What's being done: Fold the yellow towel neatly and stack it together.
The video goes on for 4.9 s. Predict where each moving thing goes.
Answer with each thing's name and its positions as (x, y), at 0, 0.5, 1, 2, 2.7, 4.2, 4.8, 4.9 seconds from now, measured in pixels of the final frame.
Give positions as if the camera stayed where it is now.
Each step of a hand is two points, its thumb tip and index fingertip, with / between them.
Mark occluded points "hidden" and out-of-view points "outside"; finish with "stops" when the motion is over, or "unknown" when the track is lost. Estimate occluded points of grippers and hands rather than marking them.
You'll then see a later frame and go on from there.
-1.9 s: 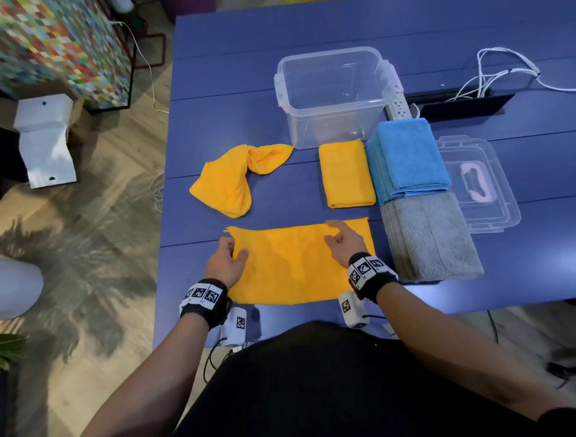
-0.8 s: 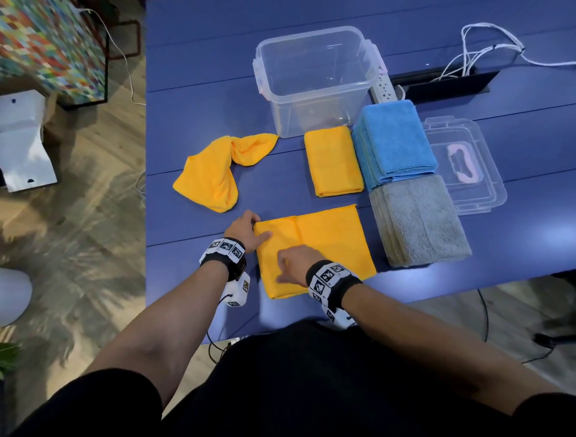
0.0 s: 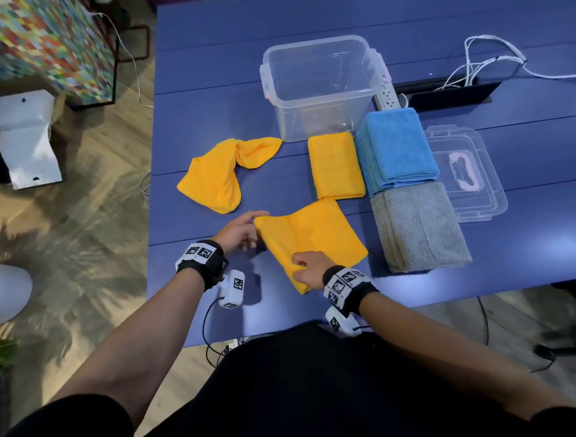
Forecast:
yellow towel: (311, 241) (323, 240) (328, 238) (328, 245) (316, 245) (337, 156) stops
left hand: (259, 236)/(267, 218) (305, 223)/(308, 209) (319, 210)/(308, 210) (321, 199)/(305, 209) (316, 275)/(304, 219) (329, 148)/(312, 150) (325, 141)/(316, 130) (327, 132)/(321, 129)
right hand: (299, 276)/(304, 268) (344, 258)/(345, 251) (350, 243)/(357, 238) (352, 251)/(353, 232) (331, 232)/(347, 239) (340, 184)/(339, 167) (349, 196)/(336, 182) (349, 197)/(334, 183)

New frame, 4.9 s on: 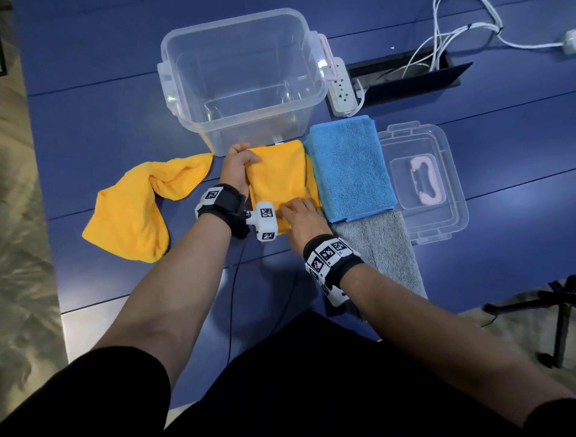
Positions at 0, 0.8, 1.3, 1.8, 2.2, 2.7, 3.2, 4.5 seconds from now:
yellow towel: (135, 206) (135, 206) (135, 206) (133, 203) (188, 243) (221, 285) (241, 301) (223, 274)
left hand: (263, 156)/(256, 149) (270, 155)/(267, 151) (290, 182)/(291, 154) (167, 240)/(138, 225) (197, 306)/(186, 300) (212, 308)/(195, 290) (206, 311)/(193, 313) (143, 285)/(151, 281)
right hand: (297, 232)/(279, 214) (293, 237)/(282, 209) (296, 249)/(302, 208) (277, 265)/(256, 235) (246, 299)/(239, 269) (217, 298)/(222, 290) (267, 303)/(256, 286) (293, 259)/(283, 252)

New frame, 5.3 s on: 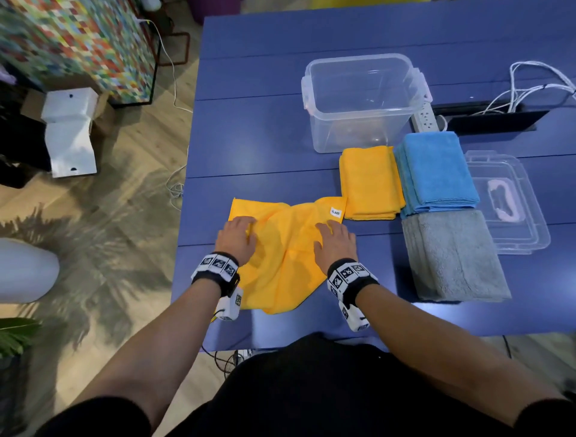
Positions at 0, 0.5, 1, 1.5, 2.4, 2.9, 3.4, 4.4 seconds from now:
yellow towel: (284, 252) (274, 261) (270, 240) (272, 246) (307, 274) (305, 270) (301, 272) (342, 270)
left hand: (254, 236)/(252, 222) (254, 223)/(238, 213) (263, 230)/(259, 226) (316, 289)/(296, 265) (232, 263)/(230, 270) (238, 248)/(229, 251) (249, 258)/(223, 264) (322, 255)/(328, 242)
right hand: (316, 244)/(318, 222) (298, 230)/(317, 209) (294, 253)/(298, 236) (338, 246)/(344, 241) (369, 248)/(367, 246) (372, 248)/(379, 249) (348, 252)/(353, 247) (337, 258)/(345, 248)

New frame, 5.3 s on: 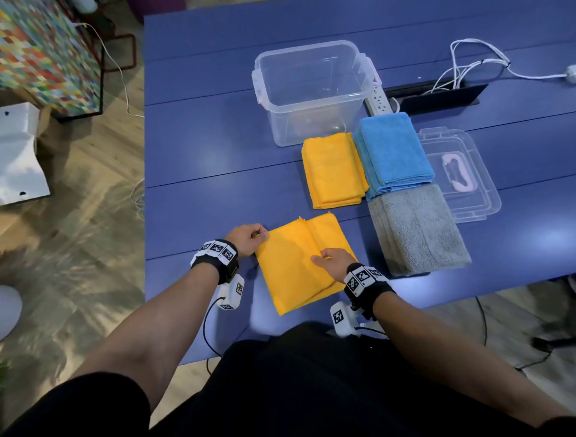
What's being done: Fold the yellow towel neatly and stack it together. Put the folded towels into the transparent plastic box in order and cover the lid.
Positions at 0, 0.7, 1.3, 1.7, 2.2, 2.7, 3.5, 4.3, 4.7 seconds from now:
yellow towel: (303, 261) (307, 262) (313, 257) (327, 252) (327, 251) (329, 260) (337, 164) stops
left hand: (267, 233)/(263, 240) (265, 253)/(251, 252) (275, 231)/(285, 217) (309, 227)/(303, 227) (316, 228)/(304, 223) (326, 232)/(312, 235) (330, 144)/(318, 139) (330, 164)/(305, 157) (302, 110)/(294, 94)
right hand: (310, 259)/(318, 266) (276, 306)/(293, 289) (324, 267)/(325, 259) (355, 253)/(354, 248) (332, 273)/(338, 258) (332, 260)/(349, 243) (352, 184)/(358, 189) (355, 179)/(343, 200) (344, 181)/(341, 205)

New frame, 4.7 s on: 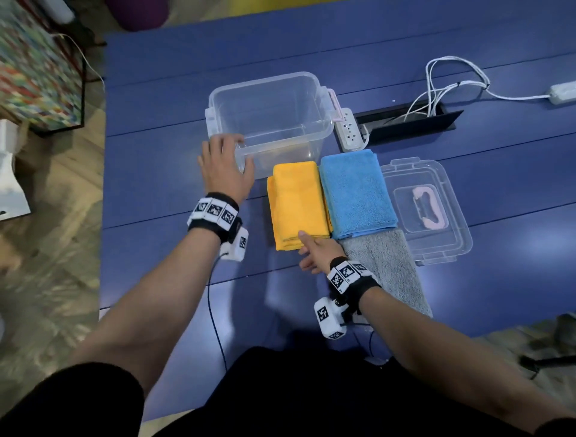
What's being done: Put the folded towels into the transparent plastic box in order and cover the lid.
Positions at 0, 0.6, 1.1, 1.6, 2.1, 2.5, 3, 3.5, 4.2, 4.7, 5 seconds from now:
transparent plastic box: (271, 123) (220, 157) (197, 209) (215, 235) stops
stack of folded gray towels: (389, 268) (389, 268) (389, 268) (389, 268) (389, 268) (376, 276) (376, 294) (357, 296) (335, 289) (341, 285) (305, 244)
left hand: (250, 160)/(241, 142) (233, 195)/(228, 192) (244, 254)/(236, 213) (265, 286)/(256, 239) (332, 265)/(334, 266) (384, 262)/(348, 270) (390, 295)/(352, 279) (367, 304)/(333, 271) (344, 289)/(315, 269) (348, 285)/(310, 260) (315, 247)/(276, 224)
right hand: (300, 230)/(300, 252) (290, 251)/(290, 230) (295, 264)/(280, 247) (293, 298)/(278, 268) (378, 270)/(370, 269) (393, 268)/(403, 263) (387, 283)/(382, 282) (381, 281)/(353, 277) (357, 283)/(340, 275) (360, 262)/(334, 260) (329, 228)/(312, 215)

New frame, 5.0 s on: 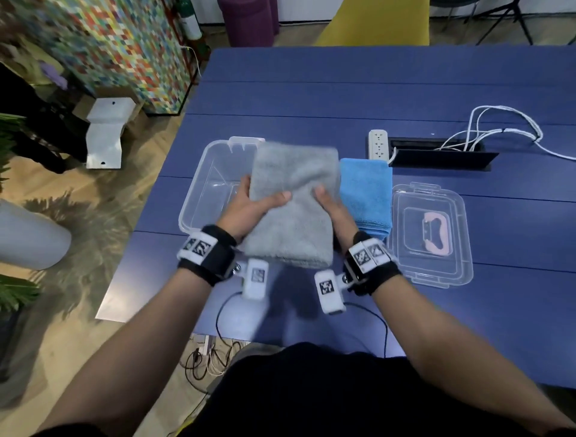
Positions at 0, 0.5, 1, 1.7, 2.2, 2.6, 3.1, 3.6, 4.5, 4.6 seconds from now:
stack of folded gray towels: (292, 205) (233, 159) (240, 180) (242, 196) (253, 203) (250, 200) (243, 199) (238, 195) stops
left hand: (291, 195)/(273, 182) (232, 152)/(232, 170) (237, 173)/(233, 179) (230, 168)/(235, 154) (238, 197)/(256, 185) (250, 174)/(262, 171) (249, 166)/(259, 167) (306, 158)/(312, 158) (371, 186)/(358, 194) (371, 186)/(358, 193)
right hand: (309, 189)/(307, 187) (241, 160)/(265, 155) (246, 189)/(252, 187) (245, 183)/(251, 176) unknown

